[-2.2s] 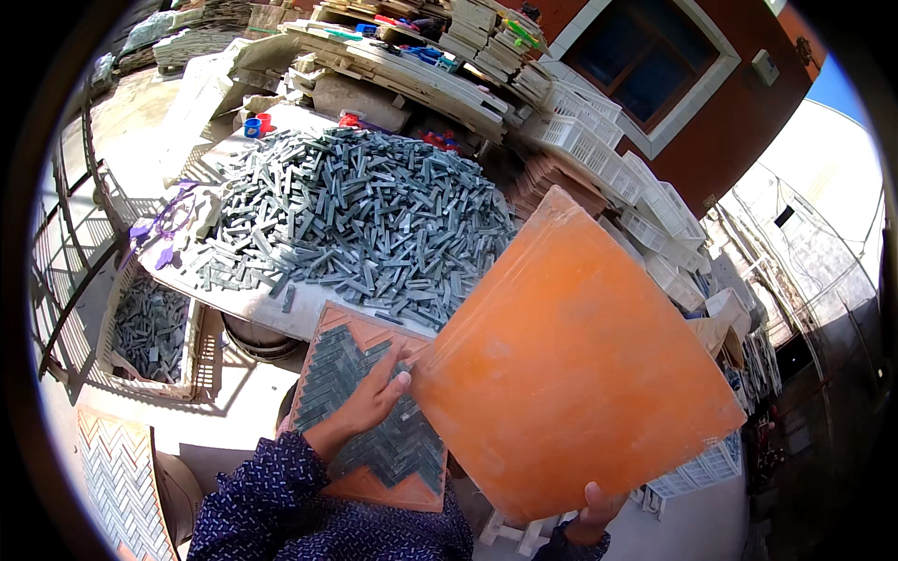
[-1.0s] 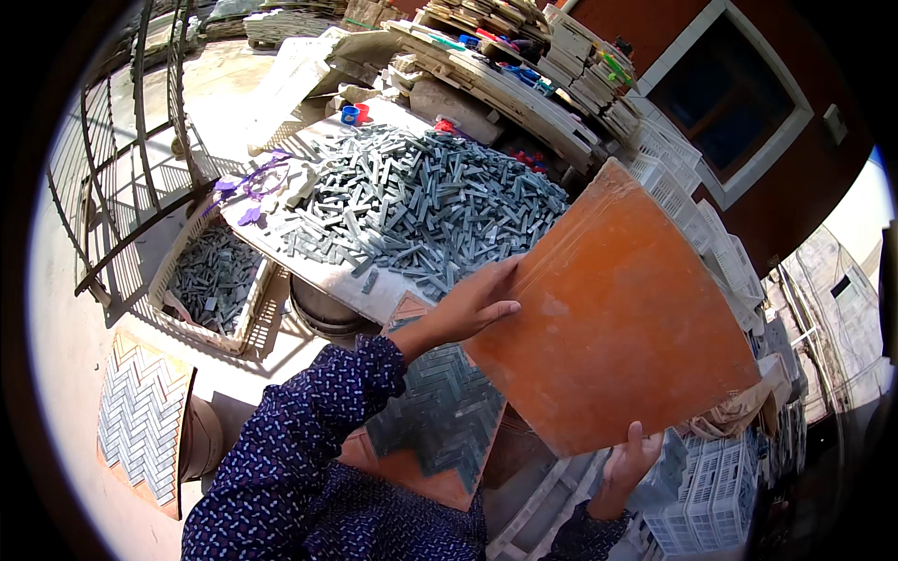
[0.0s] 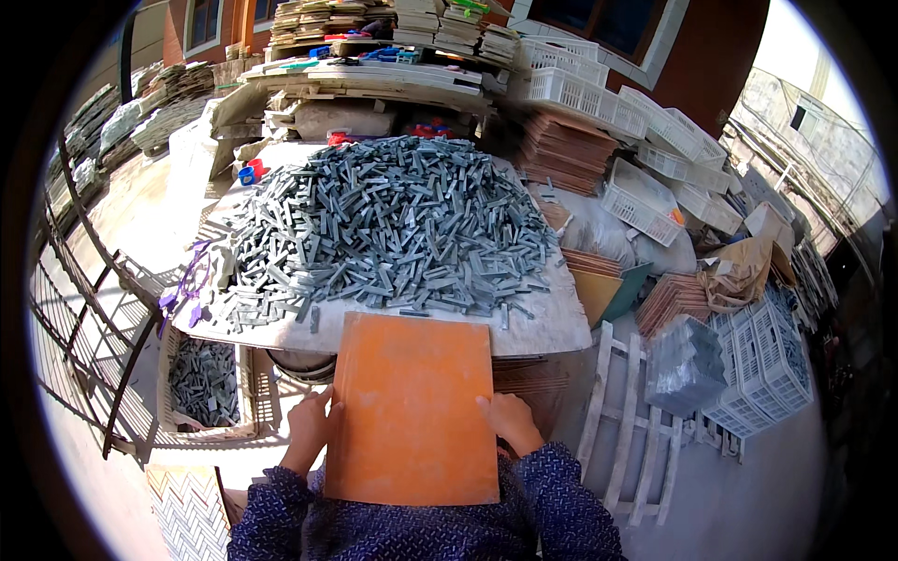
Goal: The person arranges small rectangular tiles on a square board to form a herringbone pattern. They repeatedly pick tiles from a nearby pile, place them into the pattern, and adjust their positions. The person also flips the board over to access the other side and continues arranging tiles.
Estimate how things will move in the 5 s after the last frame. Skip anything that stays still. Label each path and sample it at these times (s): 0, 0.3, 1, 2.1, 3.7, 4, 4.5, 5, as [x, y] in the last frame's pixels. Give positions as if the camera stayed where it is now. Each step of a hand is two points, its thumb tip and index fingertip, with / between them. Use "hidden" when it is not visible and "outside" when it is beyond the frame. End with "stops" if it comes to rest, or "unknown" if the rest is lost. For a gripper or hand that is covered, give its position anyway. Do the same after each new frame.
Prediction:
orange herringbone mold board: [414, 407] [412, 411] [415, 410] [413, 404] [394, 412] [396, 411] [408, 407] [408, 408]
left hand: [339, 407]/[327, 385] [336, 395]/[331, 372] [342, 381]/[333, 357] [370, 323]/[368, 307] [336, 517]/[355, 505] [331, 506]/[353, 505] [332, 362]/[345, 372] [349, 363]/[359, 365]
right hand: [477, 400]/[492, 406] [481, 410]/[495, 394] [479, 411]/[492, 390] [452, 331]/[460, 320] [399, 335]/[405, 317] [398, 339]/[404, 317] [469, 377]/[485, 366] [462, 382]/[456, 378]

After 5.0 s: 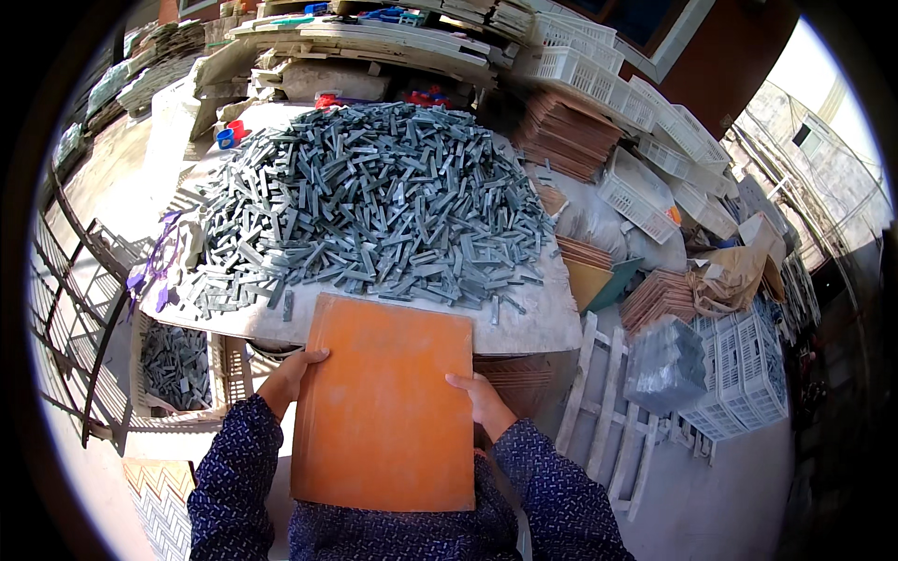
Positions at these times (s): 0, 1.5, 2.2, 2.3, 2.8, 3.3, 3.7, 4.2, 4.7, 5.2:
orange herringbone mold board: hidden [383, 404] [386, 392] [375, 384] [390, 377] [360, 327] [401, 205] [407, 214] stops
left hand: [327, 352]/[337, 353] [303, 401]/[316, 383] [324, 394]/[304, 348] [330, 395]/[319, 352] [309, 460]/[291, 424] [174, 323]/[190, 257] [330, 267]/[314, 237] [355, 260]/[337, 224] [359, 374]/[346, 323] [361, 369]/[354, 324]
right hand: [446, 376]/[439, 370] [453, 410]/[448, 399] [407, 401]/[429, 357] [400, 404]/[421, 364] [424, 473]/[439, 437] [441, 404]/[501, 335] [448, 293]/[477, 267] [445, 286]/[466, 257] [397, 375]/[412, 328] [457, 407]/[470, 379]

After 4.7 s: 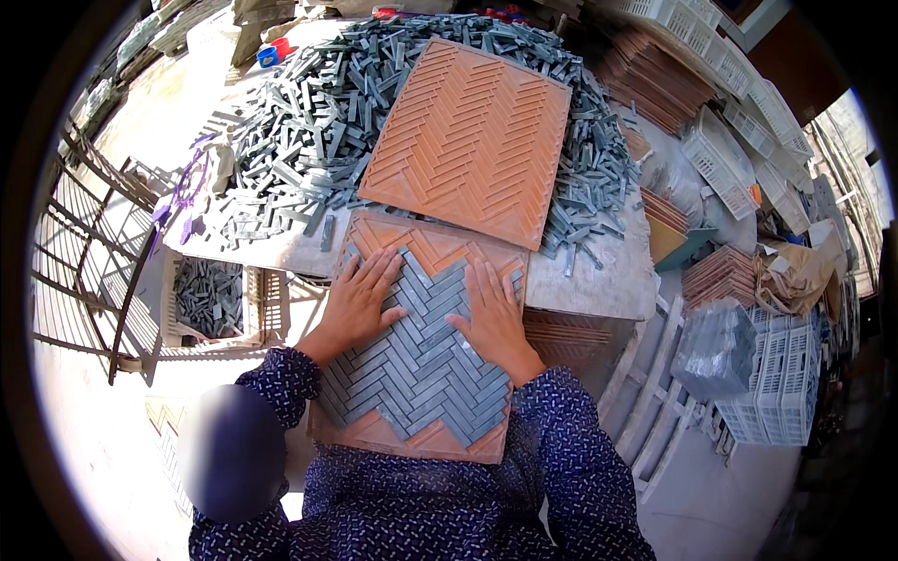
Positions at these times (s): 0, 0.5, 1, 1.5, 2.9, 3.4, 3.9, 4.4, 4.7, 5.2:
left hand: [404, 315]/[395, 256] [407, 310]/[404, 257] [411, 317]/[395, 256] [404, 332]/[381, 280] [344, 436]/[344, 428] [352, 440]/[354, 430] [360, 447]/[364, 422] [373, 448]/[378, 417] stops
right hand: [447, 320]/[472, 268] [509, 365]/[528, 335] [509, 338]/[509, 320] [413, 255]/[408, 244] [380, 432]/[373, 424] [446, 386]/[447, 378] [432, 266]/[428, 255] [444, 266]/[442, 260] [436, 266]/[437, 261] [471, 261]/[479, 257]

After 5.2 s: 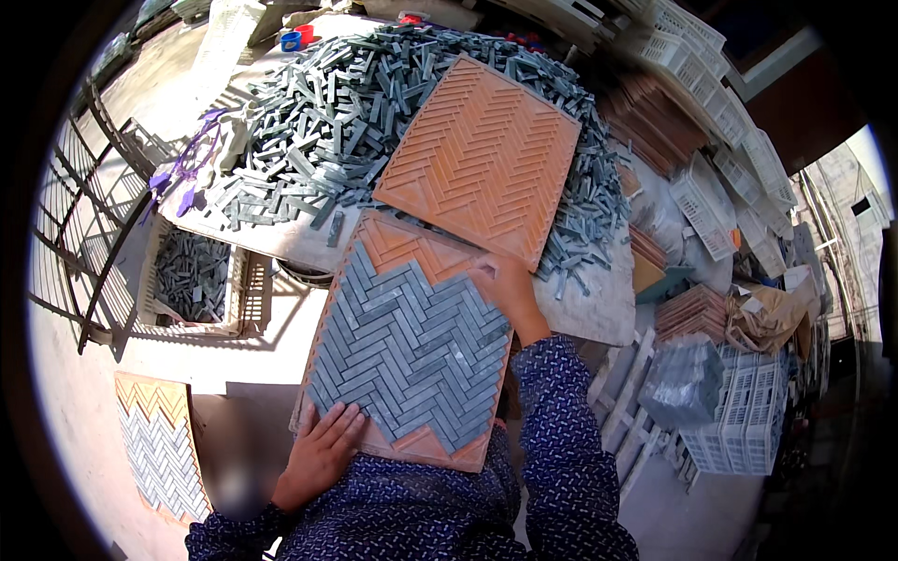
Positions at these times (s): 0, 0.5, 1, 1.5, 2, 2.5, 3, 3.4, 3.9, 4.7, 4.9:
small gray rectangular tile: [480, 272] [475, 283] [413, 439] [403, 436] hidden hidden hidden hidden hidden hidden hidden
small gray rectangular tile: hidden hidden hidden hidden [502, 301] [509, 308] [523, 299] [525, 288] [473, 449] [464, 447] [464, 447]
left hand: [351, 450]/[361, 419] [351, 452]/[359, 418] [350, 447]/[359, 414] [348, 448]/[358, 415] [381, 468]/[401, 440] [382, 470]/[404, 440] [392, 465]/[410, 439] [394, 449]/[414, 432] [392, 446]/[414, 431] [394, 451]/[419, 428] [399, 445]/[426, 417]
right hand: [469, 273]/[477, 270] [491, 281]/[492, 277] [433, 434]/[433, 430] [414, 440]/[411, 430] [483, 380]/[484, 371] [498, 303]/[497, 297] [516, 294]/[517, 290] [508, 287]/[516, 280] [484, 436]/[485, 433] [474, 434]/[493, 415] [471, 424]/[485, 400]

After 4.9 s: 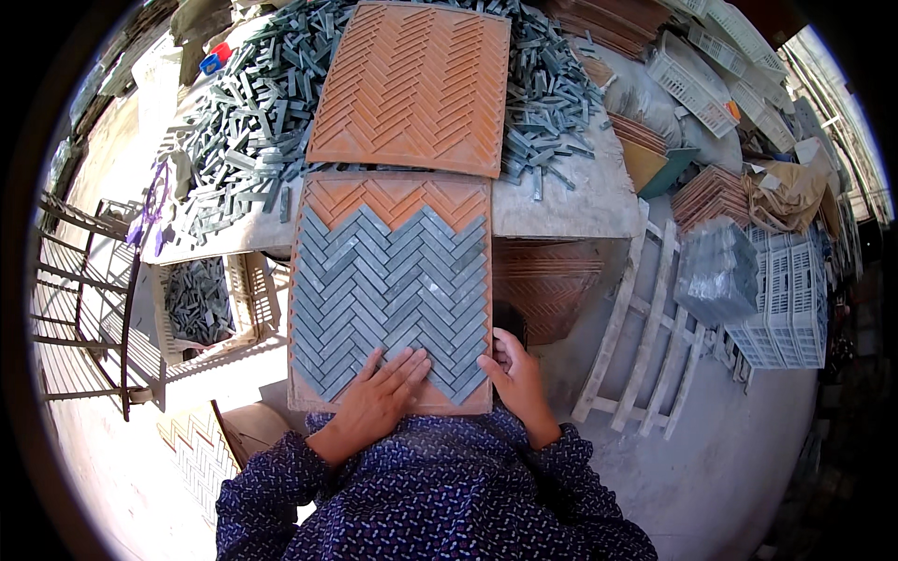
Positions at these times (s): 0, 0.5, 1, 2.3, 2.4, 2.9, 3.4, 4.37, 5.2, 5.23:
small gray rectangular tile: hidden hidden hidden [466, 248] [466, 248] [470, 249] [472, 296] [493, 311] [513, 284] [511, 285]
left hand: [409, 401]/[427, 365] [417, 411]/[411, 356] [413, 370]/[393, 311] [395, 318]/[379, 257] [396, 320]/[381, 260] [402, 322]/[389, 268] [402, 323]/[390, 269] unknown
right hand: [477, 361]/[489, 331] [443, 384]/[474, 325] [461, 340]/[493, 286] [468, 285]/[493, 239] [476, 274]/[495, 238] [480, 256]/[486, 250] [495, 318]/[493, 310] [482, 320]/[489, 303] [526, 296]/[506, 293] [526, 297]/[505, 294]

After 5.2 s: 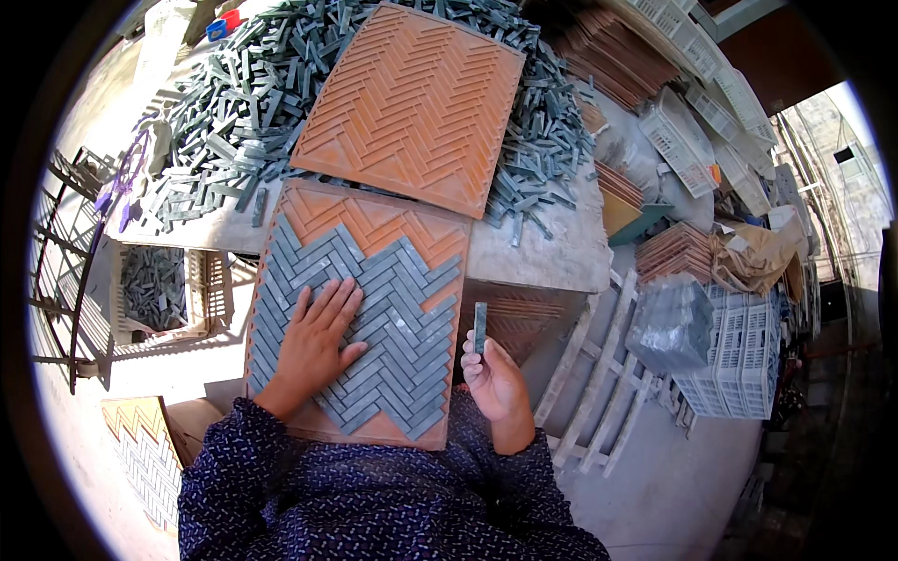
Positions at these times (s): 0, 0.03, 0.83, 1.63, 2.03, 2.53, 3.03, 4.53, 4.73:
small gray rectangular tile: [480, 327] [479, 327] [471, 314] [443, 295] [441, 292] hidden hidden hidden hidden
right hand: [492, 340]/[471, 334] [491, 340]/[471, 334] [476, 329]/[474, 321] [461, 292]/[467, 277] [455, 297]/[465, 275] [386, 348]/[404, 289] [363, 318]/[375, 252] [462, 372]/[471, 340] [459, 369]/[472, 338]

